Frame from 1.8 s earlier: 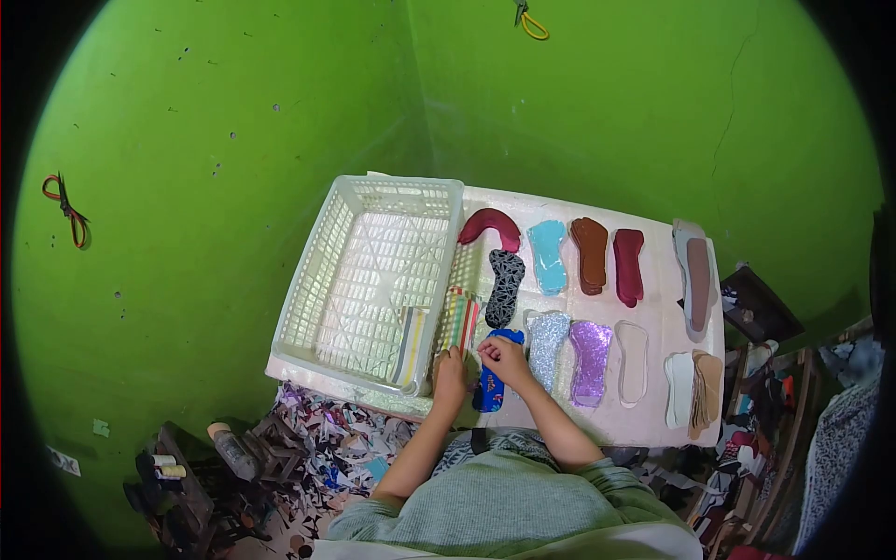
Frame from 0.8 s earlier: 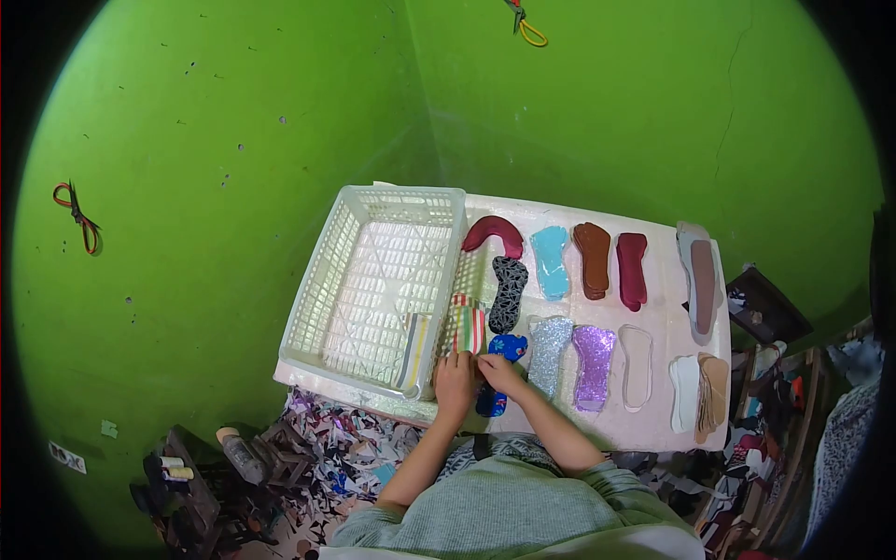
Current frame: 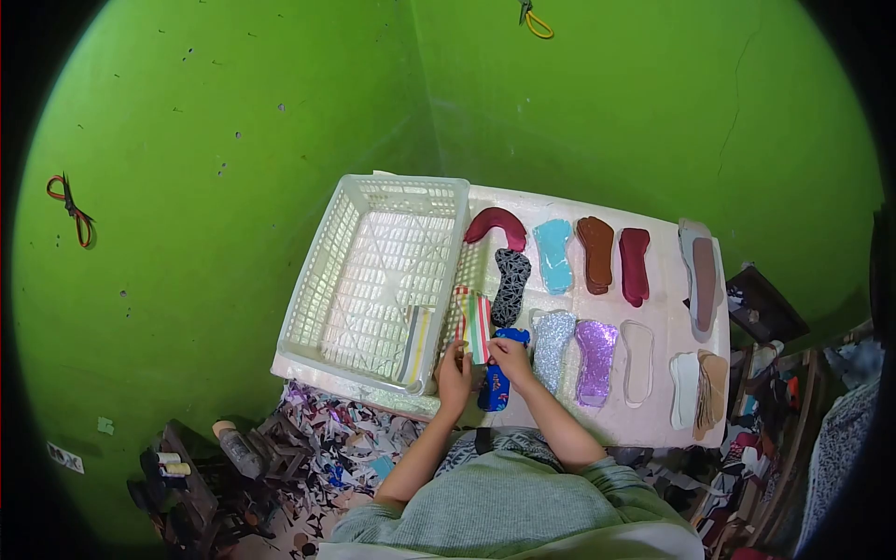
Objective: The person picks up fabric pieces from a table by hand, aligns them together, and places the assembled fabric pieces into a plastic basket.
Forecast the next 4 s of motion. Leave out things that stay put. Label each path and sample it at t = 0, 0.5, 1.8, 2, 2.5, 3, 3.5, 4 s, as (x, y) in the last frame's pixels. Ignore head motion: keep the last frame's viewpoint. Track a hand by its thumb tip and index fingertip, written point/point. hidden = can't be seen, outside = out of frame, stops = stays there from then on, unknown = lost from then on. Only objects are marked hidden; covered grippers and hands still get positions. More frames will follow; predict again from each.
green, red and white striped fabric piece: (476, 329) (476, 331) (400, 321) (407, 328) (412, 338) (416, 340) stops
left hand: (469, 355)/(462, 344) (476, 355)/(467, 341) (390, 345)/(382, 345) (394, 349)/(388, 348) (400, 363)/(394, 358) (401, 371)/(393, 364) (402, 375)/(389, 367) (408, 366)/(402, 342)
right hand: (486, 344)/(483, 346) (483, 345)/(482, 346) (404, 291)/(405, 288) (407, 297)/(409, 293) (415, 303)/(421, 299) (423, 299)/(425, 301) (426, 300)/(427, 302) (410, 294)/(410, 295)

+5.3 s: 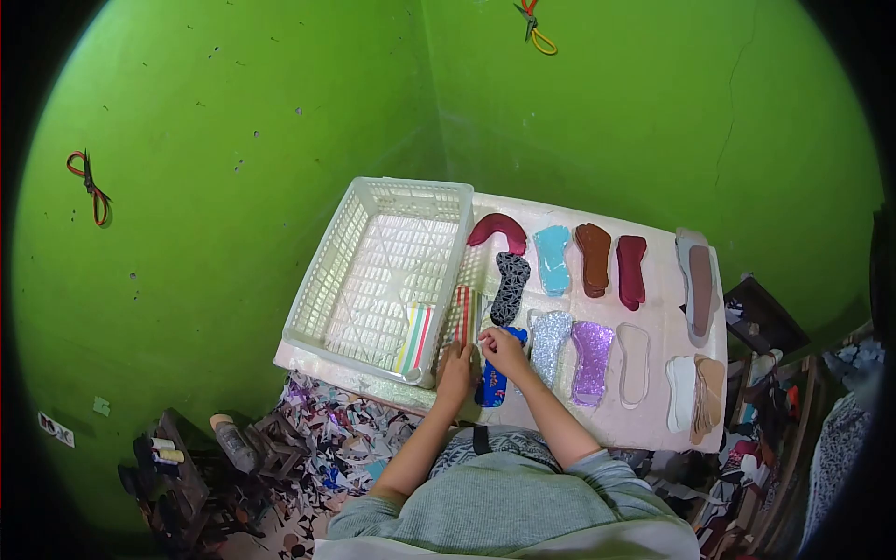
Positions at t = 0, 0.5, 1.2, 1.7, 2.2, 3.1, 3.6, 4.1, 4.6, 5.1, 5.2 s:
red and beige striped fabric piece: (466, 316) (466, 316) (466, 316) (466, 316) (466, 316) (481, 320) (452, 289) (397, 298) (402, 308) (413, 333) (414, 334)
left hand: (469, 363)/(471, 345) (467, 361)/(469, 348) (470, 356)/(465, 340) (467, 357)/(467, 342) (469, 354)/(469, 346) (474, 360)/(479, 343) (440, 337)/(440, 327) (386, 329)/(381, 315) (393, 332)/(384, 320) (396, 348)/(397, 348) (395, 350)/(396, 350)
right hand: (482, 344)/(483, 338) (478, 347)/(479, 336) (482, 345)/(481, 339) (482, 346)/(481, 341) (483, 346)/(481, 341) (479, 330)/(471, 337) (470, 273)/(466, 280) (410, 274)/(413, 270) (408, 283)/(414, 284) (424, 305)/(426, 302) (425, 306)/(426, 302)

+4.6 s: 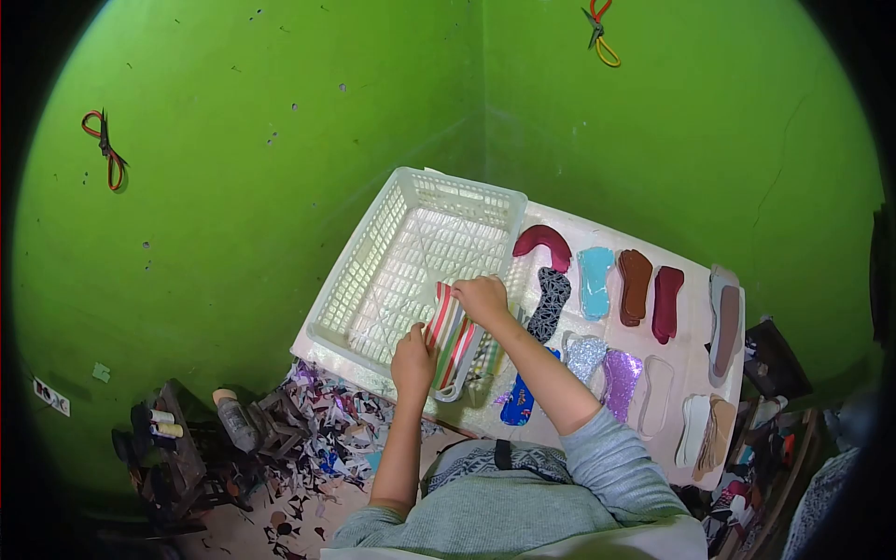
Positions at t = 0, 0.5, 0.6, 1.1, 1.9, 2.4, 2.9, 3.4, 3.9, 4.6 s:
red and beige striped fabric piece: (445, 322) (451, 347) stops
pale green and yellow striped fabric piece: (484, 360) (484, 360) (484, 360) (484, 360) (484, 360) (484, 360) (484, 360) (484, 360) (484, 360) (532, 342)
left hand: (430, 343)/(422, 330) (429, 358)/(430, 357) (428, 360)/(428, 359) (430, 362)/(424, 346) (435, 348)/(430, 335) (504, 395)/(509, 383) (504, 388)/(506, 366) (504, 386)/(502, 364) (498, 382)/(503, 368) (526, 380)/(520, 362)
right hand: (451, 293)/(457, 294) (463, 316)/(465, 313) (463, 318)/(466, 314) (465, 311)/(461, 305) (463, 295)/(468, 291) (515, 340)/(520, 339) (520, 363)/(520, 342) (517, 371)/(520, 346) (518, 370)/(519, 347) (531, 332)/(535, 310)

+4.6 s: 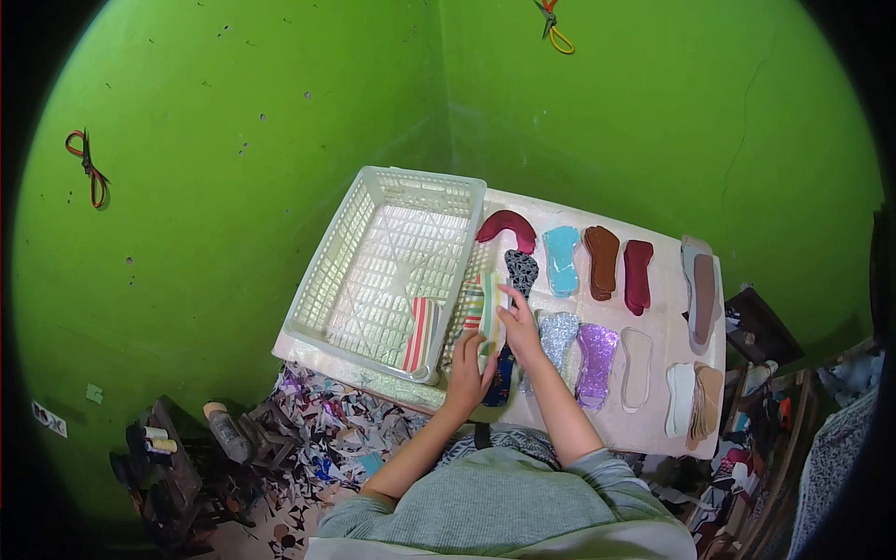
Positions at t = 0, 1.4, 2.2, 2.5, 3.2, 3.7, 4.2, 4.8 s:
pale green and yellow striped fabric piece: (491, 311) (418, 325) (420, 327) stops
left hand: (495, 354)/(487, 336) (400, 352)/(397, 346) (415, 349)/(408, 328) (414, 339)/(405, 322) (483, 361)/(484, 346) (482, 361)/(484, 344) (476, 358)/(478, 342) (482, 363)/(478, 350)
right hand: (497, 308)/(499, 288) (428, 289)/(429, 290) (431, 285)/(430, 288) (424, 279)/(421, 280) (496, 342)/(496, 338) (493, 358)/(491, 352) (488, 342)/(486, 333) (484, 348)/(489, 327)

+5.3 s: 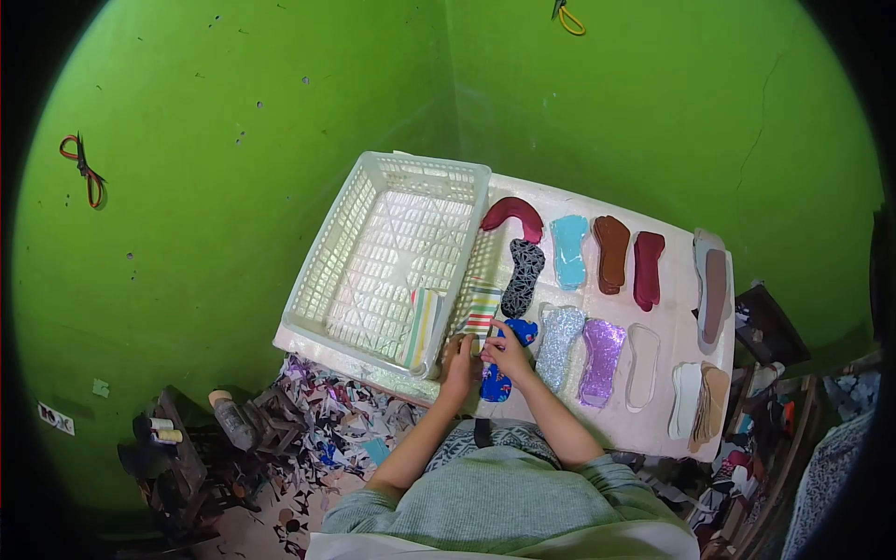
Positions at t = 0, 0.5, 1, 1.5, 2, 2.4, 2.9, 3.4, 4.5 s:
multicolor cross-striped fabric piece: (477, 318) (478, 318) (485, 323) (452, 303) (403, 300) (415, 318) (420, 320) stops
left hand: (474, 356)/(470, 335) (473, 359)/(474, 341) (486, 359)/(490, 342) (439, 345)/(437, 331) (390, 320)/(389, 302) (398, 334)/(402, 329) (401, 348)/(408, 328) (413, 343)/(401, 316) (484, 363)/(483, 341)
right hand: (486, 346)/(491, 321) (485, 347)/(489, 328) (497, 324)/(498, 313) (472, 274)/(472, 261) (413, 277)/(415, 271) (425, 294)/(431, 287) (430, 278)/(429, 280) (419, 274)/(421, 270) (494, 345)/(493, 340)

